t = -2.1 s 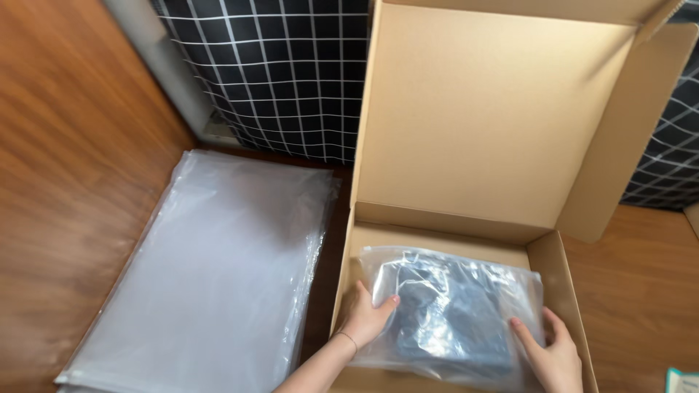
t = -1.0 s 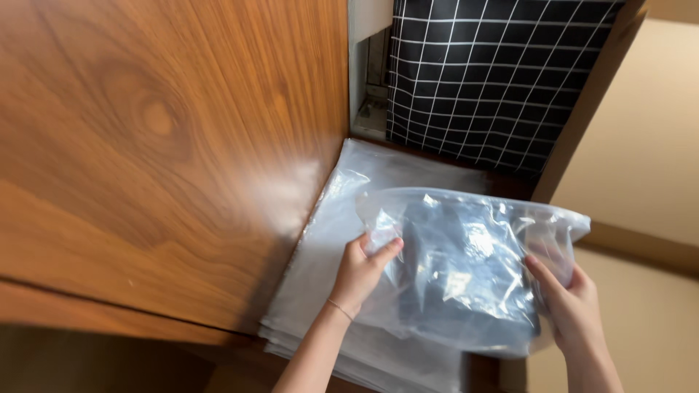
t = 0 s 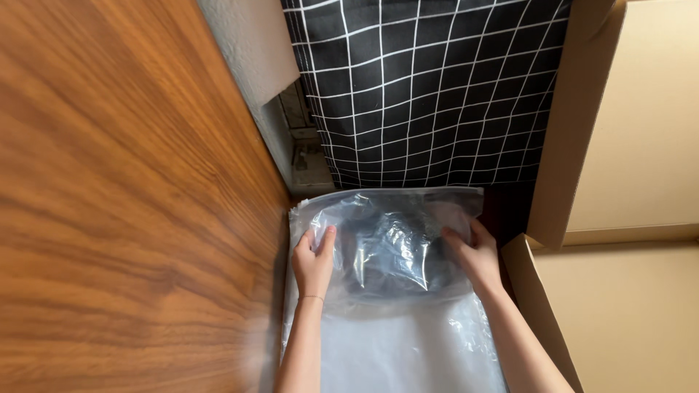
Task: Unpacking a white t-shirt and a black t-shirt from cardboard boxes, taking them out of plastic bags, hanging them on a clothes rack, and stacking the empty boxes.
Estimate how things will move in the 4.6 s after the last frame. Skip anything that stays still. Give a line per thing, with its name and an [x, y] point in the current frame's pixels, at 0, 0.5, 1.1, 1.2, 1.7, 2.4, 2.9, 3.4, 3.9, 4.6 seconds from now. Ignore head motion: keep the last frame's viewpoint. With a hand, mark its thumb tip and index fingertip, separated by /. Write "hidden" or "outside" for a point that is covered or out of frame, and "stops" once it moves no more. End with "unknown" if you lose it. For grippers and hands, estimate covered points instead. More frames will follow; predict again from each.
clear plastic zip bag: [391, 249] [406, 266] [404, 330] [403, 327] [405, 332] [400, 320] [398, 314] stops
left hand: [329, 231]/[316, 234] [301, 271]/[296, 261] outside/[277, 382] outside/[288, 384] outside outside outside outside stops
right hand: [441, 232]/[455, 220] [476, 267]/[476, 256] [527, 381]/[535, 332] [528, 374]/[515, 344] outside outside outside outside outside outside

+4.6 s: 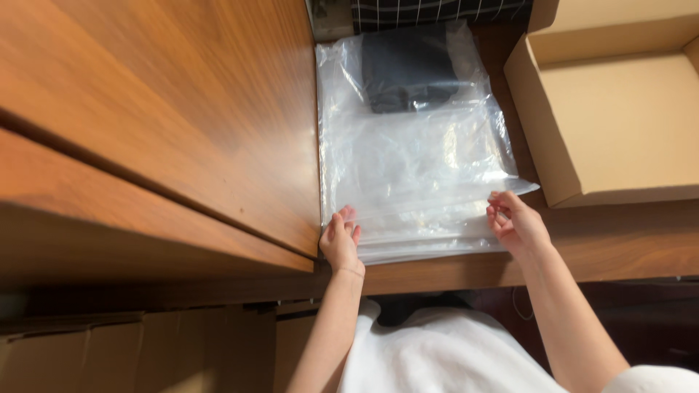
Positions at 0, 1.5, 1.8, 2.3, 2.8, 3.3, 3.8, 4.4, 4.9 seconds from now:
clear plastic zip bag: [413, 129] [416, 132] [415, 134] [414, 137] [415, 143] [419, 144] [414, 124] [407, 135] [405, 130]
left hand: [332, 216]/[341, 211] [350, 222]/[344, 216] [343, 219]/[343, 220] [351, 217]/[347, 219] [339, 213]/[334, 217] [339, 212]/[332, 215] [371, 226]/[373, 231] [409, 152]/[396, 124] [408, 127]/[393, 90]
right hand: [488, 196]/[493, 201] [514, 194]/[510, 204] [506, 202]/[508, 216] [438, 221]/[438, 201] [430, 214]/[430, 207] [432, 208]/[434, 212] [432, 187]/[435, 189] [434, 200]/[434, 204] [431, 193]/[425, 203]

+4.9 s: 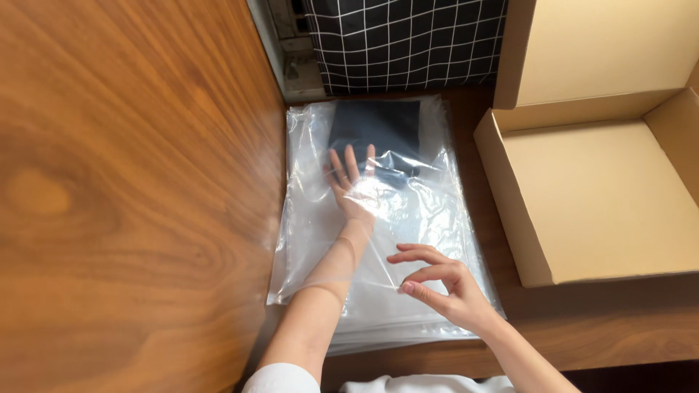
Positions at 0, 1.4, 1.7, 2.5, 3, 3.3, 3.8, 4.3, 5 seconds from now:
clear plastic zip bag: [377, 202] [378, 207] [377, 209] [373, 212] [378, 215] [377, 214] [377, 211] [377, 215] [382, 220]
black t-shirt: [375, 140] [375, 171] [376, 173] [354, 236] [352, 247] [348, 235] [355, 254] [344, 330] [377, 271]
left hand: [384, 187]/[368, 151] [344, 217]/[359, 200] [399, 241]/[403, 199] [359, 295]/[371, 291] [380, 317]/[377, 264] [390, 273]/[372, 233] [356, 278]/[367, 272] [299, 334]/[297, 309] [334, 292]/[336, 267]
right hand: [399, 289]/[394, 298] [416, 203]/[425, 179] [409, 206]/[420, 180] [407, 202]/[417, 182] [406, 207]/[410, 182] [399, 217]/[399, 201] [403, 218]/[399, 200] [403, 219]/[399, 201] [367, 302]/[361, 263]

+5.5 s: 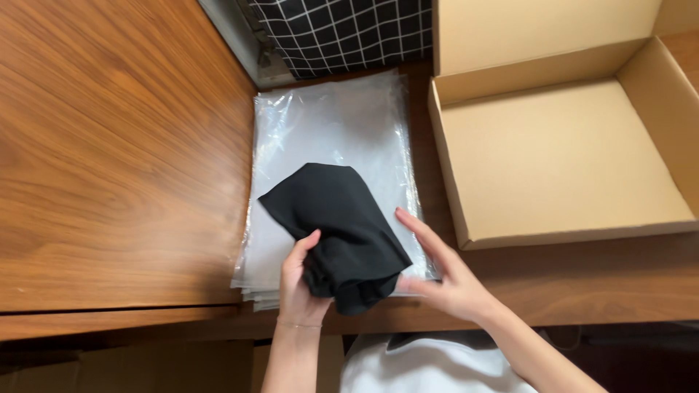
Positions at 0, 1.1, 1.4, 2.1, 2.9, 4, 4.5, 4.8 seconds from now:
black t-shirt: [339, 231] [435, 291] [416, 302] outside outside outside outside outside
left hand: [315, 233]/[331, 224] [383, 284]/[397, 282] [366, 286]/[385, 279] outside outside outside outside outside
right hand: [395, 281]/[395, 217] [491, 297]/[499, 283] [471, 308]/[480, 295] outside/[510, 385] outside outside outside outside

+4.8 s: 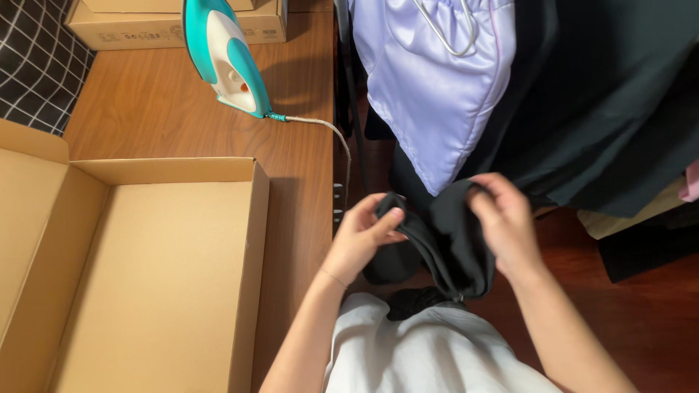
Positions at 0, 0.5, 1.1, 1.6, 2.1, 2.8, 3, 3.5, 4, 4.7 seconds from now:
black t-shirt: [439, 242] [454, 211] [366, 220] [360, 196] [359, 209] [341, 163] [339, 161] [370, 157] [332, 155] [359, 181]
white wire hanger: [449, 24] [449, 24] [449, 24] outside outside [422, 188] [424, 199] [442, 199] [469, 72] [381, 134]
left hand: [396, 210]/[397, 199] [335, 225]/[339, 214] [341, 179]/[338, 175] [324, 161]/[325, 159] [325, 159]/[323, 165] [285, 100]/[294, 110] [276, 96]/[283, 110] [412, 169]/[369, 134] [332, 75]/[300, 82] [282, 131]/[241, 132]
right hand: [469, 194]/[460, 182] [572, 188]/[580, 171] [494, 47]/[472, 56] outside [443, 53]/[425, 54] [470, 247]/[446, 233] [470, 261]/[448, 242] [482, 253]/[455, 239] [430, 203]/[385, 208] [480, 178]/[481, 180]

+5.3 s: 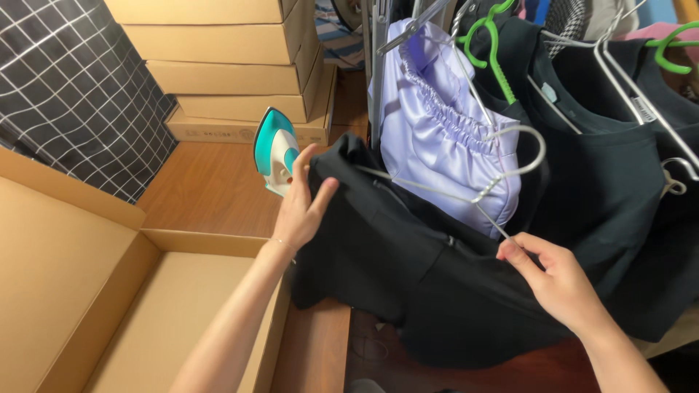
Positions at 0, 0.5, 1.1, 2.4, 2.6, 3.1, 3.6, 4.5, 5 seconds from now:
black t-shirt: [421, 267] [474, 223] [436, 160] [410, 149] [410, 149] [410, 149] [410, 149] hidden hidden
white wire hanger: [474, 201] [470, 94] [455, 22] [430, 49] hidden hidden hidden hidden hidden
left hand: [329, 182]/[311, 150] [369, 221]/[369, 203] [335, 237]/[342, 229] [327, 277]/[332, 266] [268, 308]/[271, 294] outside outside outside outside
right hand: [502, 247]/[494, 264] [487, 147]/[481, 163] [454, 55]/[458, 82] [422, 194]/[415, 179] [374, 202]/[360, 193] [313, 205]/[301, 204] [308, 193]/[297, 195] [267, 225]/[252, 232] [238, 219]/[226, 210]

